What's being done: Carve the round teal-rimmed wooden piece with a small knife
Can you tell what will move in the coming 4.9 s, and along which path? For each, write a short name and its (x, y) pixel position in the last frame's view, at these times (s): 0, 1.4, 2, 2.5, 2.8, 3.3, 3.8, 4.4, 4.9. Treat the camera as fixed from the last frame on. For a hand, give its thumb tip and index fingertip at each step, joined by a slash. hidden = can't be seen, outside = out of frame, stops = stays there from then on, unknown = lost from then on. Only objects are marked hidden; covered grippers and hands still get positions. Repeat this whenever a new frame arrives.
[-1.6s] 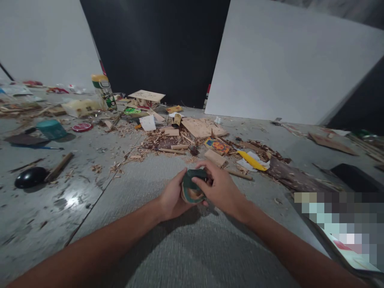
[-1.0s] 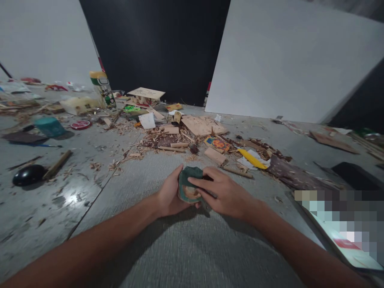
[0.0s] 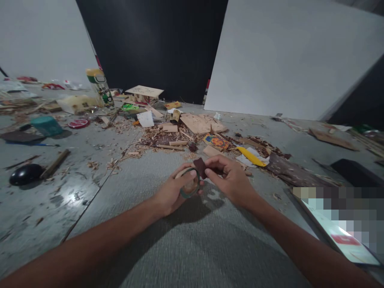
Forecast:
small dark folded sandpaper piece: (200, 167) (202, 172) (207, 174) (199, 172) (200, 174) (197, 174) (196, 176) stops
left hand: (197, 171)/(197, 169) (187, 163)/(200, 167) (184, 163)/(198, 167) (189, 165)/(197, 165) (187, 165)/(198, 168) (187, 163)/(200, 171) (185, 164)/(203, 171) (185, 165)/(206, 169) (184, 166)/(207, 170)
right hand: (206, 171)/(203, 169) (202, 171)/(200, 170) (208, 166)/(201, 174) (199, 174)/(197, 171) (201, 173)/(194, 168) (200, 177)/(196, 177) (200, 177)/(194, 179) stops

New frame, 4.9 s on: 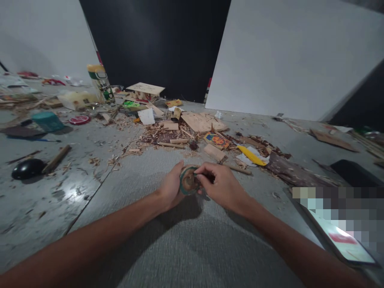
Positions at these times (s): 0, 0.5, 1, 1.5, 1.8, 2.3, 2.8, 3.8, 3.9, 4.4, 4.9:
left hand: (184, 163)/(206, 168) (186, 162)/(197, 171) (183, 162)/(190, 165) (182, 161)/(189, 165) (182, 161)/(193, 166) (184, 164)/(193, 168) (188, 162)/(201, 169) (185, 162)/(195, 166) (184, 162)/(194, 166) (184, 161)/(195, 169) (188, 162)/(195, 173)
right hand: (199, 177)/(193, 178) (197, 175)/(194, 176) (191, 181)/(193, 180) (191, 178)/(193, 179) (195, 172)/(195, 173) (195, 176)/(193, 176) (199, 173)/(193, 173) (195, 176)/(192, 175) (193, 177)/(192, 177) (194, 172)/(191, 170) (191, 172)/(188, 173)

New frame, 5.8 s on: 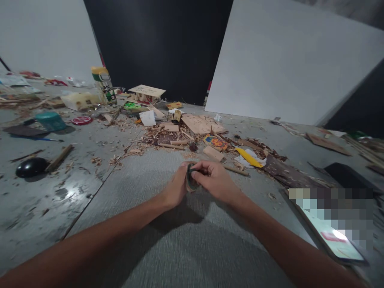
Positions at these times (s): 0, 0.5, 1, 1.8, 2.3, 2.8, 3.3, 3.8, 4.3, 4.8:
small dark folded sandpaper piece: (192, 170) (197, 175) (206, 167) (202, 175) (200, 168) (199, 171) (195, 169) (196, 171) (196, 171) (199, 169)
left hand: (193, 163)/(199, 173) (185, 161)/(197, 171) (191, 165)/(201, 169) (197, 172)/(198, 174) (187, 164)/(199, 168) (187, 163)/(197, 170) (189, 163)/(196, 173) stops
right hand: (192, 175)/(190, 176) (201, 178)/(196, 180) (205, 168)/(202, 163) (204, 178)/(194, 171) (200, 170)/(199, 176) (199, 173)/(198, 178) (196, 172)/(196, 178) (197, 174)/(195, 178) (197, 174)/(197, 181) (199, 173)/(202, 180)

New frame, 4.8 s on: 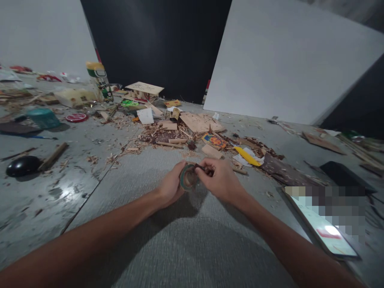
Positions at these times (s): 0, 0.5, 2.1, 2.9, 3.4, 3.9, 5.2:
round teal-rimmed wooden piece: (189, 178) (189, 177) (184, 175) hidden hidden (183, 174) (182, 173)
small dark folded sandpaper piece: (197, 168) (198, 167) (192, 174) (190, 174) (190, 173) (190, 174) (186, 179)
left hand: (189, 162)/(196, 171) (187, 162)/(195, 171) (181, 161)/(185, 166) unknown
right hand: (198, 172)/(200, 179) (197, 171)/(201, 178) (192, 174)/(195, 178) (186, 177)/(193, 178) (187, 179)/(194, 179) (186, 179)/(194, 179) (183, 180)/(188, 182)

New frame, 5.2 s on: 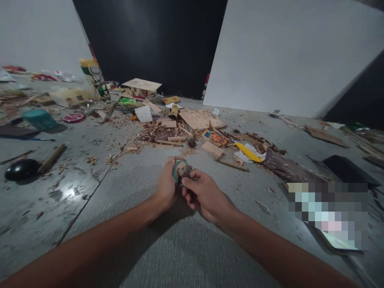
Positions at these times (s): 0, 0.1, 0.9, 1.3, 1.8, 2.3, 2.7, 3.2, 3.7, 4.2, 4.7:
round teal-rimmed wooden piece: (181, 172) (181, 172) (181, 174) (181, 175) (182, 178) (184, 171) (182, 172) (185, 177) (186, 180) (183, 177) (183, 177)
small dark folded sandpaper piece: (185, 178) (185, 177) (184, 174) (183, 174) (198, 165) (199, 166) (196, 169) (198, 176) (197, 171) (188, 179) (187, 178)
right hand: (182, 179)/(187, 181) (183, 176)/(188, 179) (184, 178)/(184, 182) (185, 178)/(182, 182) (196, 164)/(195, 169) (196, 166)/(192, 162) (201, 170)/(203, 171) (199, 173)/(199, 174) (195, 174)/(195, 173) (189, 182)/(190, 184) (188, 182)/(192, 186)

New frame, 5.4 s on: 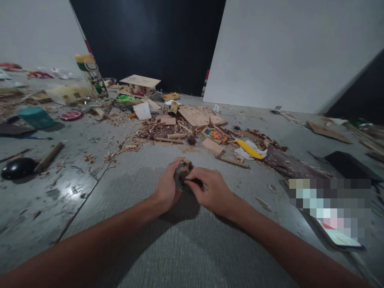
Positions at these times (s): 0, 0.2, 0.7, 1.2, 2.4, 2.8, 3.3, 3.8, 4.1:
small dark folded sandpaper piece: (185, 178) (187, 179) (186, 178) (185, 179) (186, 173) (185, 171) (186, 168) stops
right hand: (188, 181)/(188, 187) (189, 182)/(190, 189) (192, 184)/(190, 193) (184, 183)/(185, 183) (181, 171)/(190, 177) (182, 170)/(189, 176) stops

